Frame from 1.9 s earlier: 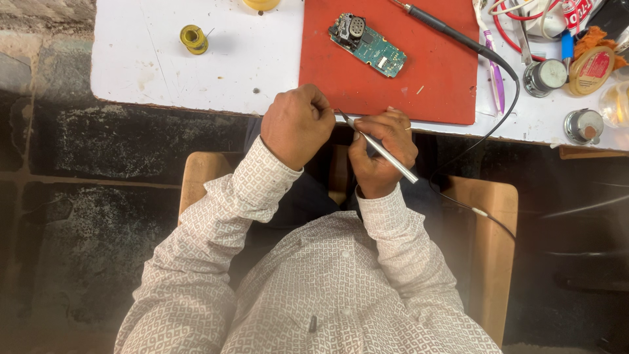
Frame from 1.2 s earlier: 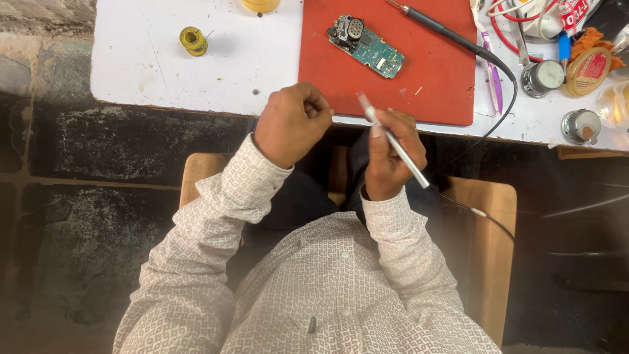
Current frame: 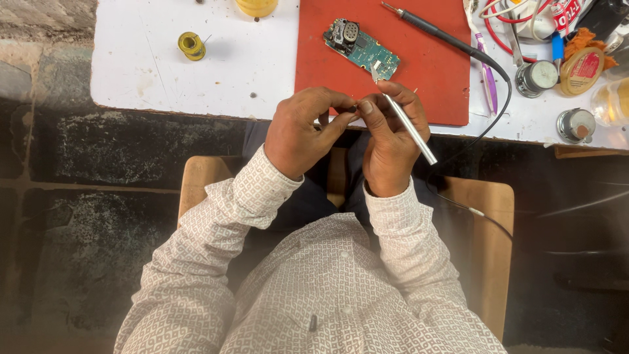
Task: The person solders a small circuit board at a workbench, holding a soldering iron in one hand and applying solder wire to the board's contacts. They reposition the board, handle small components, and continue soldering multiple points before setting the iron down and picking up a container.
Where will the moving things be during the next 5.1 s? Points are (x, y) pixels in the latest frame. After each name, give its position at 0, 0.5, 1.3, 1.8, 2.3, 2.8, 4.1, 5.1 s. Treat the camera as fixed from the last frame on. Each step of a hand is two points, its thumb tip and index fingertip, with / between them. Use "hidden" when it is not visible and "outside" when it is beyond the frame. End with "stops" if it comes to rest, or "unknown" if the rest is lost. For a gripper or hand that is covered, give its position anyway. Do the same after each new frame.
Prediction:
silver craft knife: (406, 119) (404, 124) (390, 150) (376, 148) (373, 148) stops
tiny component with thin wire leads: (358, 106) (356, 109) (331, 115) (334, 114) (334, 112) (333, 111) stops
left hand: (352, 115)/(350, 105) (350, 117)/(344, 109) (325, 115)/(320, 116) (326, 114)/(322, 115) (325, 112)/(321, 116) (325, 113)/(320, 117) (321, 107)/(317, 107) (321, 106)/(318, 109)
right hand: (366, 104)/(381, 86) (371, 107)/(381, 94) (362, 130)/(365, 123) (354, 126)/(355, 122) (350, 126)/(352, 121) (350, 125)/(352, 121) (351, 123)/(356, 120) (345, 121)/(348, 122)

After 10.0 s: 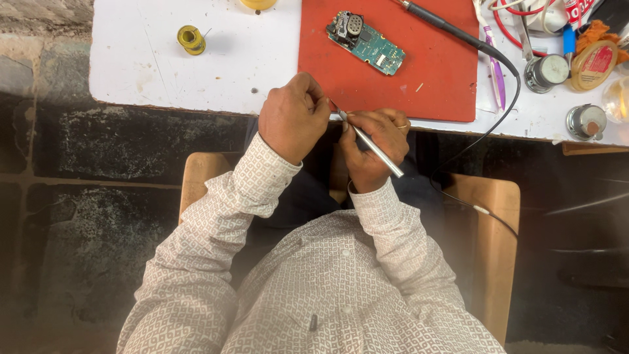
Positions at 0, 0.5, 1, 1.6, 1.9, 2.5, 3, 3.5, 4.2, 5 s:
left hand: (325, 101)/(316, 103) (325, 100)/(316, 102) (325, 100)/(317, 102) (324, 100)/(316, 102) (325, 101)/(315, 101) (325, 100)/(315, 101) (325, 100)/(315, 101) (326, 102)/(315, 102) (324, 102)/(317, 104) (331, 113)/(318, 105)

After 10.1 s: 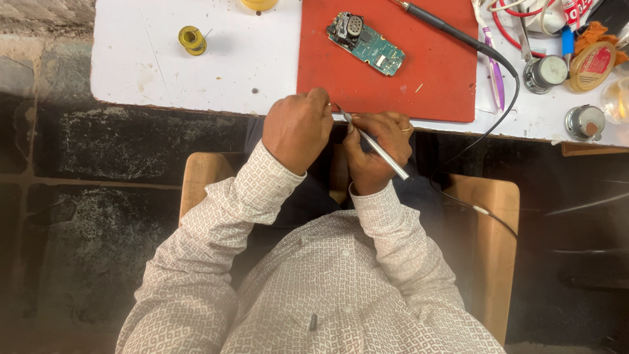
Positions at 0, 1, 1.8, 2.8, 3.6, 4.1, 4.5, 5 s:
silver craft knife: (375, 145) (396, 139) (392, 140) (409, 123) (380, 145) (376, 144) stops
tiny component with thin wire leads: (330, 104) (329, 104) (348, 122) (358, 107) (331, 105) stops
left hand: (327, 106)/(320, 110) (325, 103)/(319, 108) (340, 118)/(334, 121) (347, 117)/(346, 110) (324, 108)/(319, 111) stops
right hand: (351, 123)/(354, 120) (375, 118)/(378, 113) (354, 124)/(368, 115) (371, 105)/(384, 95) (361, 128)/(364, 123) (356, 125)/(360, 121) (352, 122)/(355, 117) (351, 120)/(355, 116)

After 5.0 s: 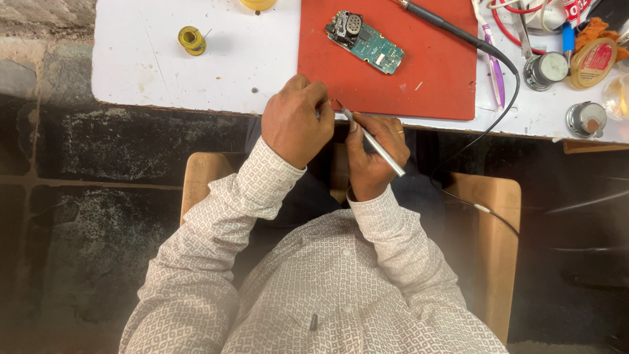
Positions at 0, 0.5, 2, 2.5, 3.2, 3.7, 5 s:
silver craft knife: (372, 141) (372, 140) (371, 141) (375, 141) (442, 135) (429, 126) hidden
tiny component with thin wire leads: (332, 100) (332, 101) (333, 100) (332, 100) (326, 89) (181, 2) (269, 29)
left hand: (324, 104)/(319, 106) (325, 102)/(320, 105) (324, 104)/(319, 106) (324, 104)/(319, 106) (320, 89)/(314, 92) (179, 5)/(179, 11) (274, 11)/(263, 12)
right hand: (351, 119)/(355, 115) (351, 119)/(354, 115) (351, 118)/(354, 115) (357, 122)/(360, 118) (426, 120)/(427, 113) (405, 110)/(414, 105) unknown

